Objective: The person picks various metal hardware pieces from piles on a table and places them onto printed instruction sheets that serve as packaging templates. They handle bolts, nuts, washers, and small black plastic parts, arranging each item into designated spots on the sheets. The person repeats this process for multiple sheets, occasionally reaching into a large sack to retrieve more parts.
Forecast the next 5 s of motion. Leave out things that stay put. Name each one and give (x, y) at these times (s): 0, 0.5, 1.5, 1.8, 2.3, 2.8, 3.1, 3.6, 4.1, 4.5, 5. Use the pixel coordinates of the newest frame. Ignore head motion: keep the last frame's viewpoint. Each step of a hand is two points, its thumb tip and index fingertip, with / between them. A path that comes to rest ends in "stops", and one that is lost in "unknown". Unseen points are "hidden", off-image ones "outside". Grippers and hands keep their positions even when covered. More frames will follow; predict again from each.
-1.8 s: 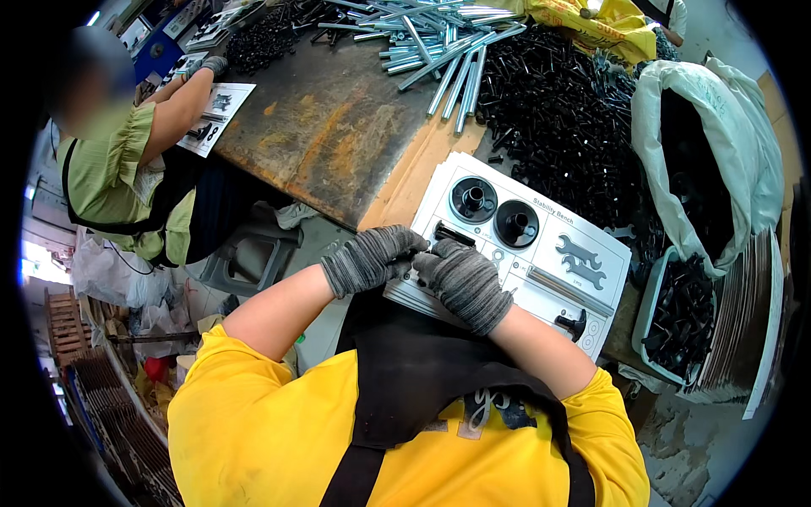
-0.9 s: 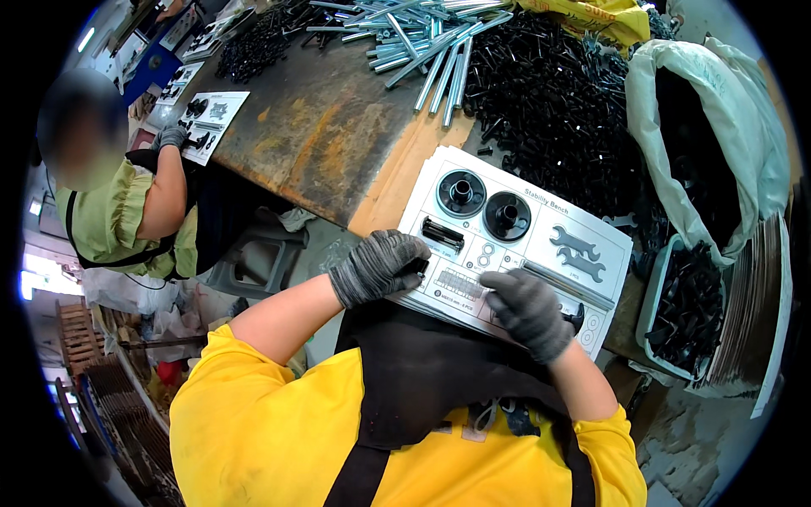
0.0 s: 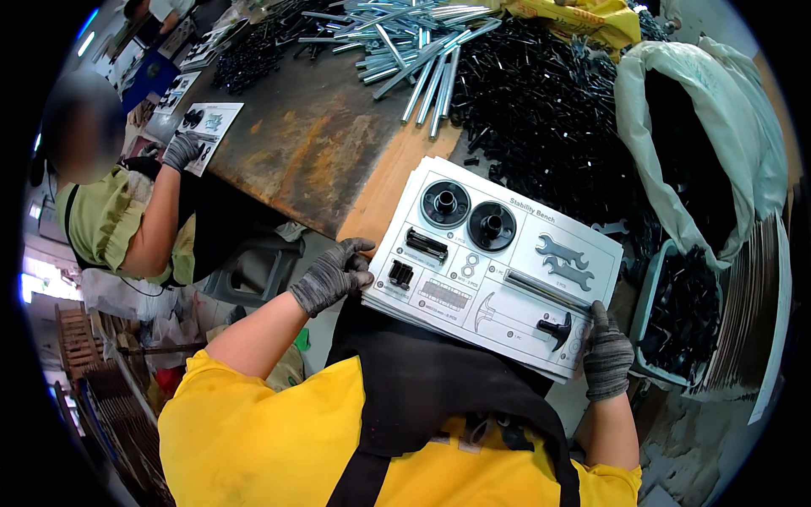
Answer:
printed template sheet: (494, 269) (435, 243) (311, 184) (310, 176) (297, 170) (299, 163) stops
black plastic disc: (445, 204) (376, 177) (260, 138) (264, 130) (254, 128) stops
black plastic disc: (490, 227) (421, 197) (292, 147) (295, 140) (286, 136) stops
silver metal rod: (550, 293) (485, 266) (332, 195) (334, 186) (321, 177) stops
black T-shaped knob: (558, 331) (493, 306) (332, 221) (327, 212) (313, 201) stops
pair of flat wrenches: (565, 262) (503, 233) (350, 169) (346, 162) (334, 151) stops
long black bolts: (427, 245) (358, 214) (250, 164) (255, 156) (249, 152) stops
short black bolts: (400, 274) (338, 241) (242, 186) (246, 176) (243, 174) (249, 175) (248, 173) (243, 172) (236, 171) stops
silver metal rod: hidden hidden hidden hidden hidden hidden hidden hidden hidden (417, 90) (472, 104)
left hand: (369, 280)/(372, 250) (303, 231)/(318, 227) (282, 220)/(288, 209) (272, 212)/(280, 201) (235, 189)/(224, 187) (241, 161)/(242, 156) (248, 167)/(250, 162) (254, 138)/(254, 127) (418, 106)/(411, 92) (408, 109)/(397, 100) (455, 141)/(453, 144)
right hand: (597, 332)/(599, 302) (543, 317)/(543, 285) (391, 230)/(375, 205) (414, 219)/(402, 193) (467, 226)/(456, 201) (504, 267)/(501, 246) (503, 265)/(496, 244) (514, 271)/(514, 253) (556, 313)/(559, 295) (660, 289)/(674, 284) (662, 292)/(669, 293)

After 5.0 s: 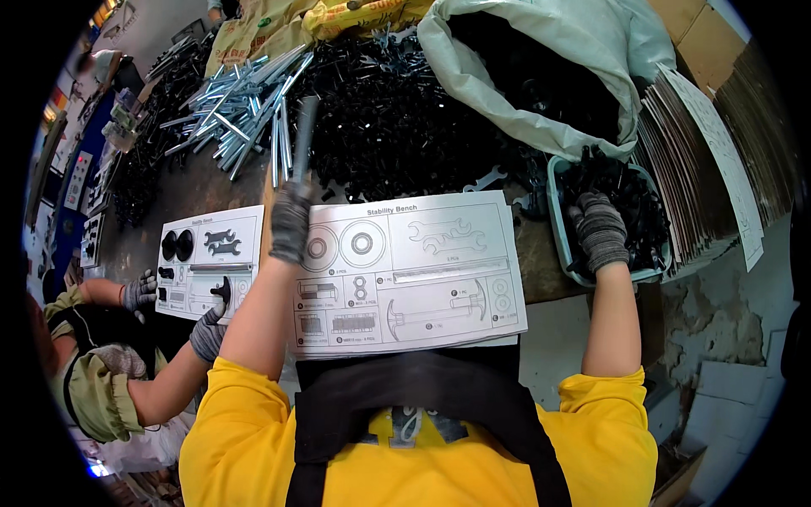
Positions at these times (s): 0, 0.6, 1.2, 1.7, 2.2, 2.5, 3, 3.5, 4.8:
silver metal rod: (304, 146) (453, 271) (443, 275) (453, 274) stops
black T-shaped knob: hidden (505, 284) (474, 302) stops
pair of flat wrenches: hidden hidden hidden hidden hidden hidden hidden (496, 137) (446, 234)
left hand: (308, 184)/(309, 187) (403, 285)/(401, 268) (384, 268)/(387, 256) (409, 245)/(435, 246) (398, 221)/(416, 206) (389, 218)/(400, 205) (392, 221)/(404, 209) (390, 220)/(402, 203) (419, 235)/(428, 220)
right hand: (574, 208)/(583, 204) (514, 273)/(510, 265) (485, 280)/(486, 266) (503, 178)/(488, 170) (520, 161)/(516, 141) (506, 120)/(519, 106) (486, 106)/(500, 94) (508, 147)/(515, 139) (473, 248)/(476, 230)

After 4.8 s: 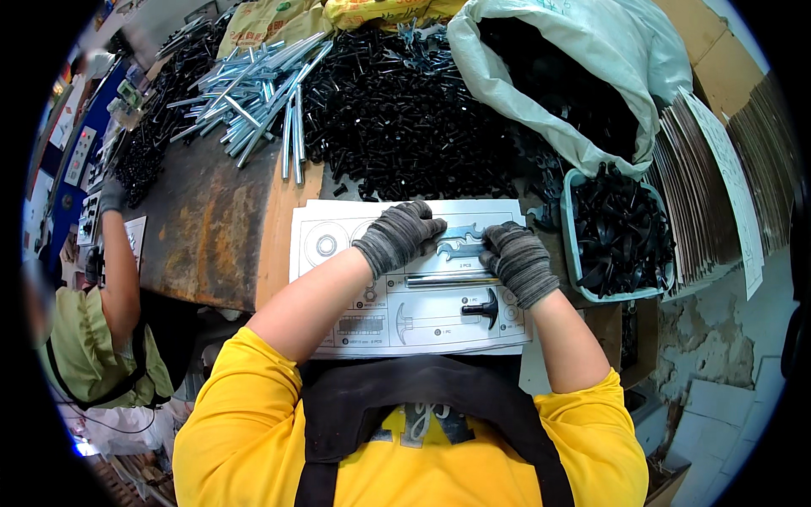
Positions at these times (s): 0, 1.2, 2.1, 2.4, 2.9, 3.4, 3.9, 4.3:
black plastic disc: hidden hidden (479, 140) (353, 205) (327, 247) stops
black plastic disc: hidden hidden (517, 170) (413, 224) (375, 240) stops
left hand: (432, 239)/(442, 225) (430, 245)/(438, 228) (423, 219)/(414, 170) (364, 208)/(367, 187) (331, 250)/(332, 227) (308, 182)/(305, 168) (320, 147)/(318, 139) (314, 169)/(310, 158)
right hand: (485, 256)/(489, 238) (544, 111)/(551, 75) (510, 153)/(504, 144) (406, 201)/(399, 198) (385, 245)/(383, 223) (364, 186)/(361, 170) (342, 170)/(340, 155) (363, 225)/(359, 213)

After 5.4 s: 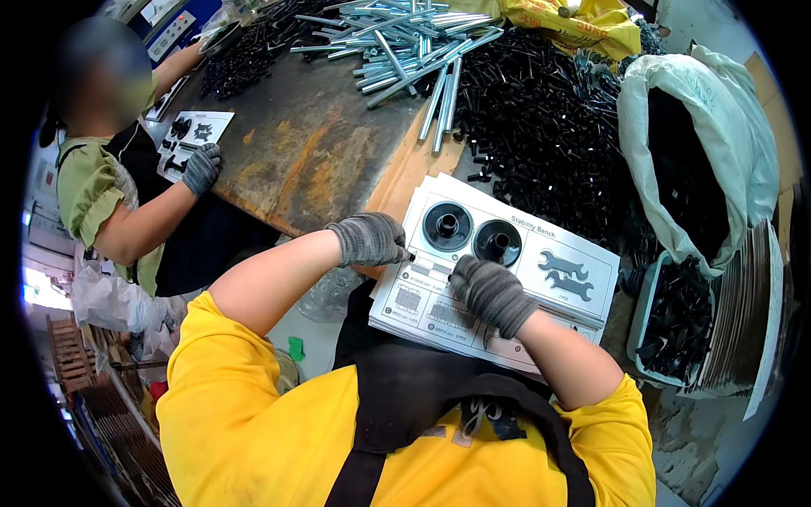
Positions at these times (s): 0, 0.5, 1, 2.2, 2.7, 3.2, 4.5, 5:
long black bolt: (405, 255) (425, 256) (426, 261) (433, 263) (433, 263) (433, 263) (433, 263) (444, 261)
long black bolt: (452, 276) (438, 273) (430, 269) (431, 271) (431, 271) (431, 271) (431, 271) (441, 268)
short black bolts: hidden hidden hidden hidden (448, 164) (408, 295) (427, 305) (427, 294)
left hand: (408, 257)/(394, 253) (410, 260)/(417, 247) (417, 272)/(420, 253) (473, 179)/(488, 173) (444, 184)/(454, 168) (401, 295)/(413, 291) (424, 313)/(422, 296) (389, 317)/(392, 276)
right hand: (459, 285)/(460, 273) (454, 296)/(455, 274) (444, 283)/(450, 267) (512, 181)/(510, 169) (507, 189)/(498, 185) (508, 178)/(506, 174) (445, 328)/(444, 309) (603, 333)/(612, 319)

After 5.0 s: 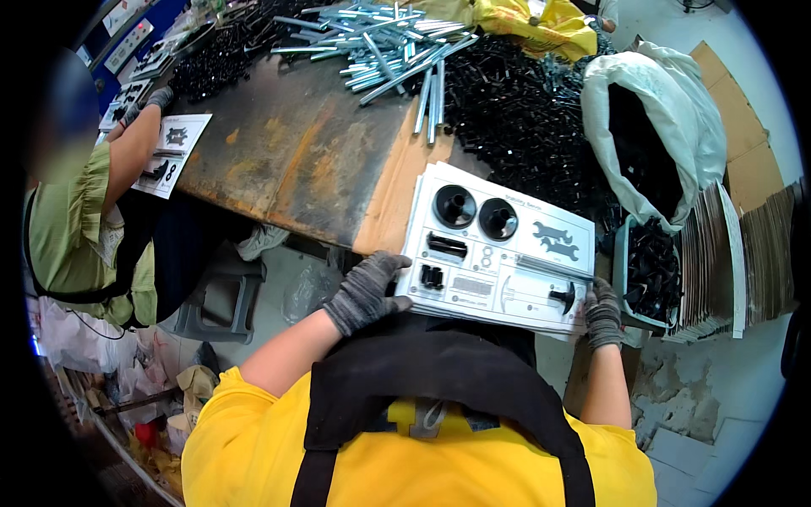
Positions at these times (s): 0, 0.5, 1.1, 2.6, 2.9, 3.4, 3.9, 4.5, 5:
printed template sheet: (499, 251) (499, 256) (505, 258) (494, 254) (454, 239) (343, 200) (303, 183) (267, 183) (210, 126)
silver metal rod: (554, 267) (551, 269) (553, 270) (539, 268) (499, 258) (390, 215) (342, 196) (283, 192) (292, 173)
black T-shaped knob: (564, 297) (565, 298) (571, 299) (561, 296) (525, 289) (402, 243) (339, 215) (282, 211) (388, 150)
pair of flat wrenches: (555, 241) (555, 241) (557, 241) (542, 238) (505, 228) (397, 187) (351, 168) (294, 166) (301, 150)
black plastic disc: (454, 207) (447, 203) (456, 206) (447, 205) (403, 185) (290, 153) (252, 139) (226, 137) (300, 102)
black plastic disc: (497, 219) (483, 212) (486, 215) (472, 216) (430, 200) (324, 165) (288, 153) (245, 149) (254, 136)
long black bolt: (447, 242) (435, 236) (439, 238) (421, 240) (374, 220) (270, 186) (240, 172) (208, 167) (215, 154)
long black bolt: (446, 248) (435, 243) (439, 245) (421, 246) (373, 227) (270, 192) (240, 176) (206, 171) (214, 158)
short black bolts: (432, 276) (422, 273) (426, 273) (408, 275) (357, 254) (252, 216) (223, 197) (193, 188) (200, 176)
left hand: (407, 301)/(404, 260) (376, 278)/(375, 250) (376, 276)/(378, 255) (378, 278)/(374, 252) (323, 250)/(322, 241) (243, 238)/(254, 220) (275, 232)/(270, 225) (223, 222)/(229, 214) (370, 142)/(362, 121)
right hand: (589, 289)/(593, 277) (582, 289)/(587, 271) (582, 290)/(581, 277) (579, 292)/(576, 274) (549, 300)/(543, 279) (458, 272)/(445, 245) (404, 248)/(390, 221) (501, 260)/(497, 235) (507, 324)/(497, 283)

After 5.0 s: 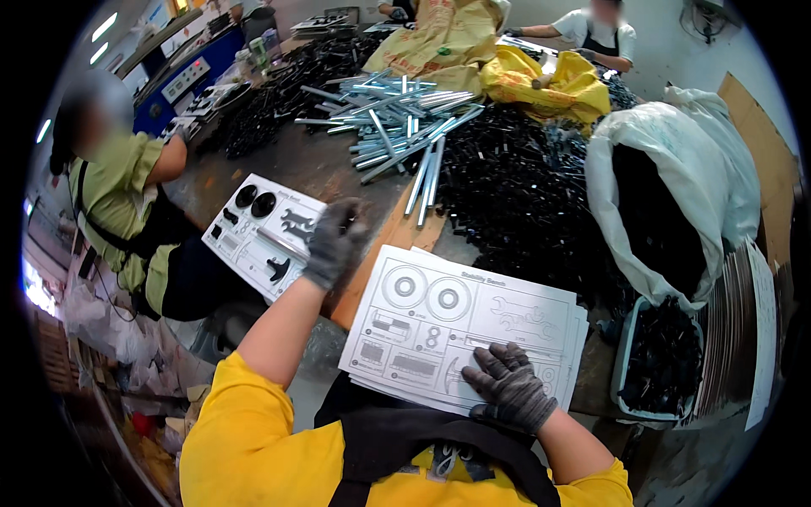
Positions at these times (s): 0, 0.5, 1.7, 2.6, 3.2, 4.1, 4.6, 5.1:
silver metal rod: (433, 174) (426, 163) (520, 348) (513, 349) stops
left hand: (354, 223)/(348, 203) (408, 198)/(400, 186) (470, 347)/(470, 336) (392, 300)/(411, 285) (442, 324)/(447, 299) (461, 347)/(463, 323) (441, 348)/(442, 326) (437, 336)/(440, 318)
right hand: (474, 411)/(470, 370) (611, 366)/(616, 342) (673, 247)/(688, 237) (456, 284)/(457, 276) (537, 326)/(546, 309) (608, 306)/(612, 295) (614, 297)/(614, 290) (635, 260)/(637, 254)

